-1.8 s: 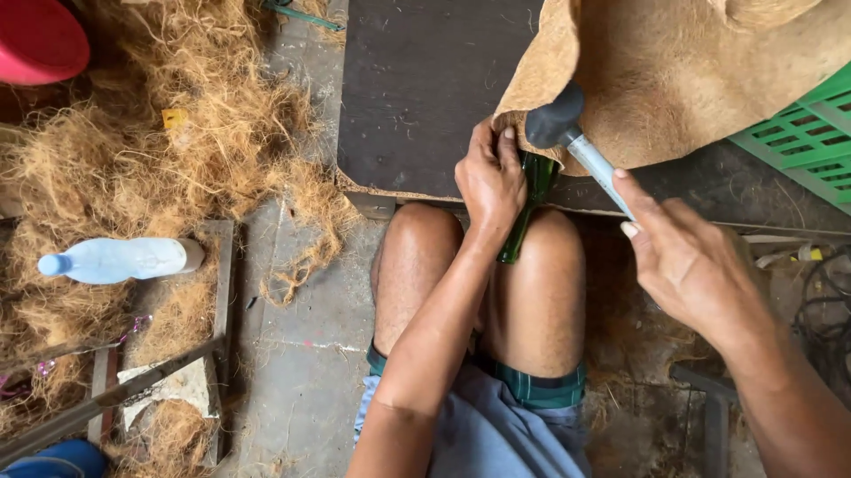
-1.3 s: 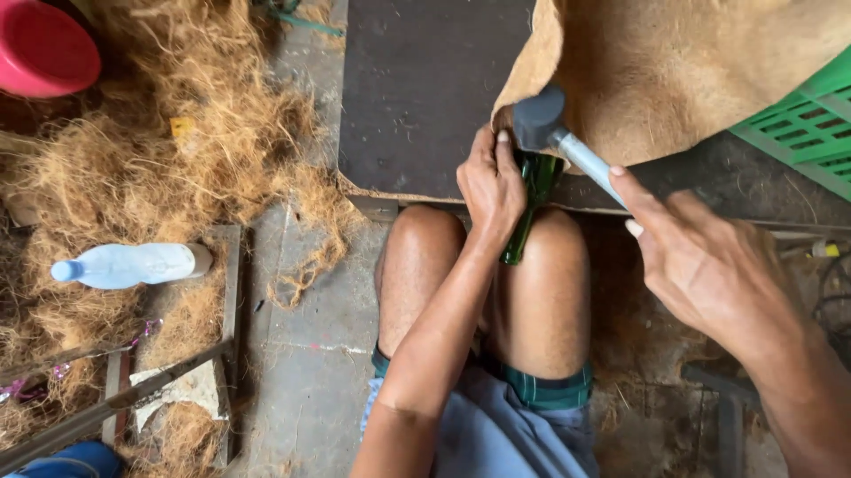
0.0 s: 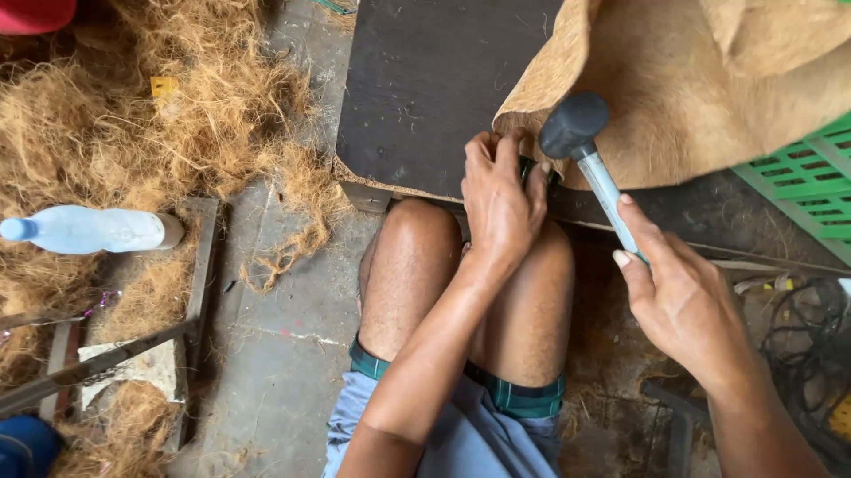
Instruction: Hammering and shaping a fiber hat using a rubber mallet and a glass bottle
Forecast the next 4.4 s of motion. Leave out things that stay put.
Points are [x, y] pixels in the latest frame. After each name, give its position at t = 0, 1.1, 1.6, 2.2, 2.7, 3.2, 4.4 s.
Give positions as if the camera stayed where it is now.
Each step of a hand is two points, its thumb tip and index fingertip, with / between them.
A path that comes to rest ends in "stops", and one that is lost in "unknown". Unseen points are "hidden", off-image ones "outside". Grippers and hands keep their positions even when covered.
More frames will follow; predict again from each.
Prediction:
black rubber mallet: [602, 186] [630, 182] [633, 188] [640, 201] [658, 190] [661, 201] [720, 164]
brown fiber hat: [672, 82] [691, 102] [697, 113] [706, 111] [710, 105] [714, 96] [635, 47]
green glass bottle: [535, 171] hidden hidden [553, 179] [550, 175] [543, 166] [472, 140]
left hand: [540, 165]/[524, 133] [562, 179]/[531, 156] [569, 180]/[538, 158] [567, 183]/[537, 157] [571, 177]/[532, 157] [572, 170]/[538, 146] [509, 136]/[469, 110]
right hand: [627, 262]/[623, 199] [656, 238]/[652, 178] [659, 239]/[648, 178] [663, 262]/[654, 198] [661, 247]/[660, 190] [653, 261]/[662, 208] [659, 169]/[722, 140]

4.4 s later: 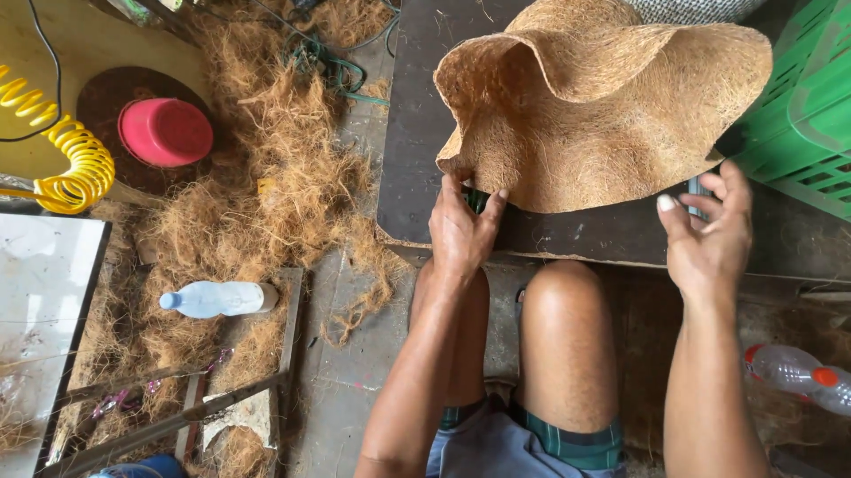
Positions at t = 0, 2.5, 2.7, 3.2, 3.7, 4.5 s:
black rubber mallet: [698, 193] [679, 225] stops
brown fiber hat: [598, 106] [611, 116] [605, 119] [579, 130] [527, 121] [511, 122]
left hand: [503, 192]/[471, 176] [509, 215]/[480, 188] [505, 218]/[471, 186] [513, 213]/[478, 165] [491, 202]/[457, 170] [497, 215]/[441, 166]
right hand: [666, 201]/[724, 167] [730, 55]/[718, 68] [735, 93]/[721, 109] unknown

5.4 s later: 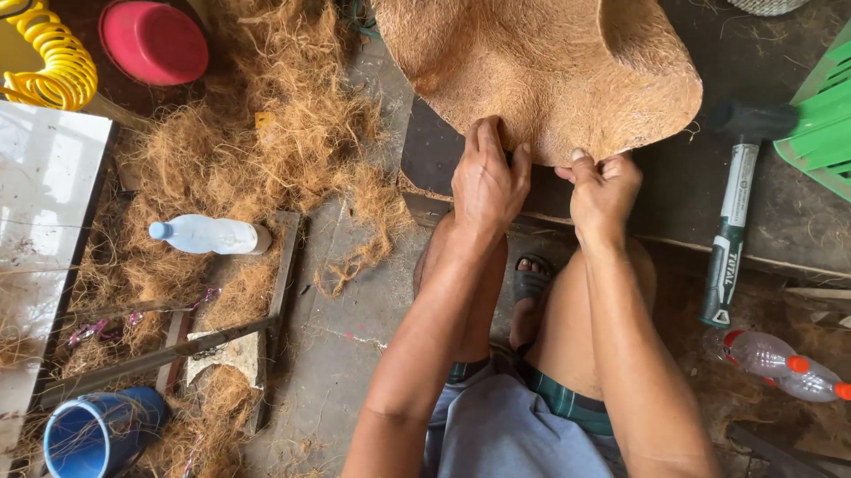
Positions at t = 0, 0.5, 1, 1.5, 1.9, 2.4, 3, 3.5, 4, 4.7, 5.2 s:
black rubber mallet: [738, 193] [738, 193] [754, 164] [785, 268] [578, 197] [567, 185] [588, 162] [541, 144] [547, 174] [577, 204] outside
brown fiber hat: [539, 69] [549, 75] [543, 73] [537, 70] [535, 63] [553, 81] [655, 98] [643, 91] [654, 90] [652, 91] [577, 49]
green glass bottle: hidden hidden hidden hidden hidden hidden [483, 234] [481, 233] [478, 233] [479, 230] [499, 207]
left hand: [526, 143]/[497, 119] [537, 152]/[492, 118] [539, 159]/[494, 116] [537, 159]/[496, 117] [538, 160]/[496, 116] [536, 159]/[496, 113] [527, 155]/[518, 119] [529, 154]/[518, 121] [520, 157]/[505, 129] [516, 158]/[503, 115] [551, 168]/[504, 133]
right hand: [581, 156]/[584, 144] [568, 163]/[577, 140] [692, 205]/[737, 168] [747, 290]/[771, 240] [551, 216]/[584, 171] [539, 208]/[570, 165] [653, 183]/[623, 118] [626, 163]/[589, 109] [628, 177]/[596, 121] [626, 207]/[599, 147] outside

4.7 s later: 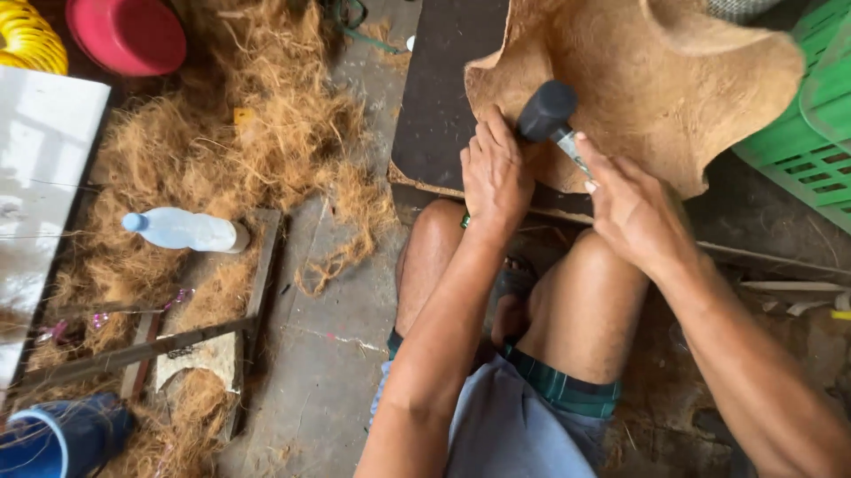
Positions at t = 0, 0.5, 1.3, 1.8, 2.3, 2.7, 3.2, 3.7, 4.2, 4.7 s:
black rubber mallet: [577, 154] outside outside outside outside outside outside outside outside [662, 222]
brown fiber hat: [625, 86] [557, 48] [573, 41] [660, 31] [723, 52] [652, 24] [601, 12] [590, 34] [568, 67] [548, 63]
green glass bottle: [467, 219] [486, 196] [517, 157] [532, 160] [512, 123] [507, 126] [509, 125] [444, 179] [442, 186] [441, 186]
left hand: [501, 149]/[489, 108] [533, 160]/[490, 126] [538, 174]/[494, 121] [521, 198]/[507, 148] [519, 169]/[490, 121] [524, 142]/[493, 111] [540, 127]/[490, 82] [523, 129]/[475, 87] [508, 132]/[476, 100] [510, 136]/[479, 101]
right hand: [605, 191]/[580, 136] [798, 205]/[819, 177] [632, 156]/[651, 136] [750, 115]/[775, 81] [839, 119]/[841, 125] outside outside outside [674, 170]/[701, 135] [649, 240]/[648, 219]

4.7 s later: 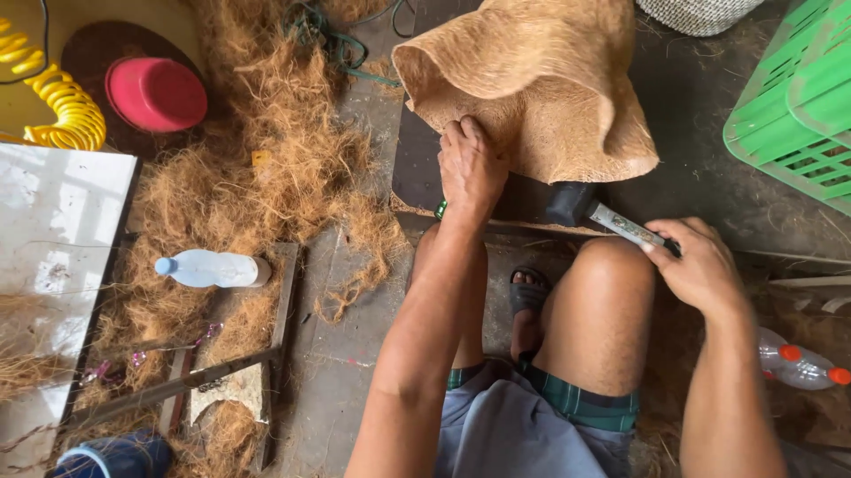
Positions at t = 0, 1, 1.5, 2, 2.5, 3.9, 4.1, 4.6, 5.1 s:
black rubber mallet: [634, 232] [506, 200] [505, 184] [493, 180] [476, 181] [315, 168] [318, 177] [405, 142] [375, 151]
brown fiber hat: [532, 86] [495, 66] [521, 94] [512, 87] [518, 93] [574, 101] [581, 96] [588, 92] [586, 80]
left hand: [503, 156]/[470, 127] [485, 146]/[470, 124] [501, 150]/[466, 132] [504, 148]/[466, 136] [498, 152]/[468, 134] [485, 149]/[483, 143] [487, 148]/[485, 138] [497, 161]/[482, 143] [484, 164]/[486, 158]
right hand: [651, 246]/[648, 224] [496, 261]/[514, 239] [492, 248]/[520, 209] [487, 246]/[514, 206] [481, 243]/[509, 206] [588, 184]/[570, 126] [590, 199]/[569, 142] [628, 162]/[621, 100] [613, 168]/[597, 109]

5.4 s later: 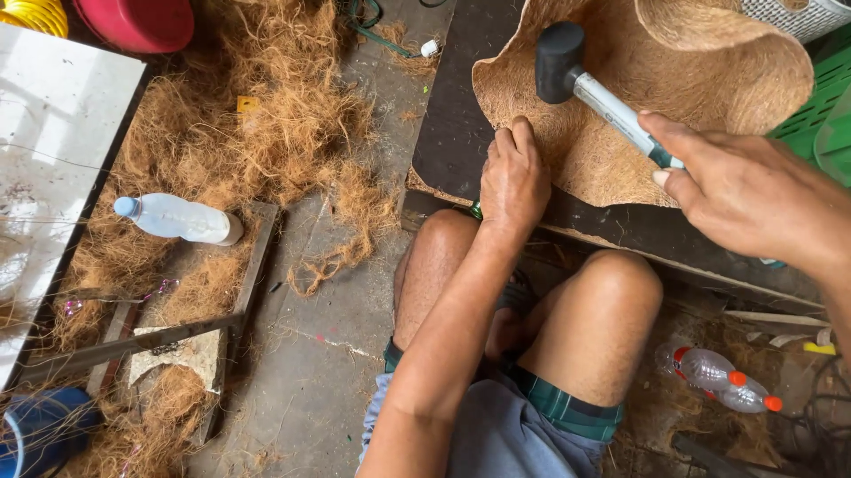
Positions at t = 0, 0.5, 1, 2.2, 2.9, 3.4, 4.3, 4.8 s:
black rubber mallet: [618, 117] [592, 138] [614, 149] [616, 142] [624, 157] [612, 180] [719, 194] [730, 198]
brown fiber hat: [641, 86] [641, 83] [634, 94] [651, 107] [674, 117] [679, 112] [613, 54] [629, 43]
green glass bottle: [477, 208] [477, 210] [478, 206] [482, 208] [486, 212] [489, 208] [544, 156] [549, 155]
left hand: [522, 163]/[520, 128] [524, 164]/[506, 119] [551, 164]/[502, 107] [521, 152]/[516, 116] [536, 151]/[532, 119] [532, 152]/[527, 114] [565, 162]/[532, 131] [571, 170]/[537, 127]
right hand: [670, 181]/[649, 114] [653, 188]/[618, 137] [632, 225]/[639, 163] [626, 217]/[638, 151] [652, 220]/[646, 156] [642, 253]/[635, 188] [706, 228]/[722, 208] [660, 157]/[658, 155]

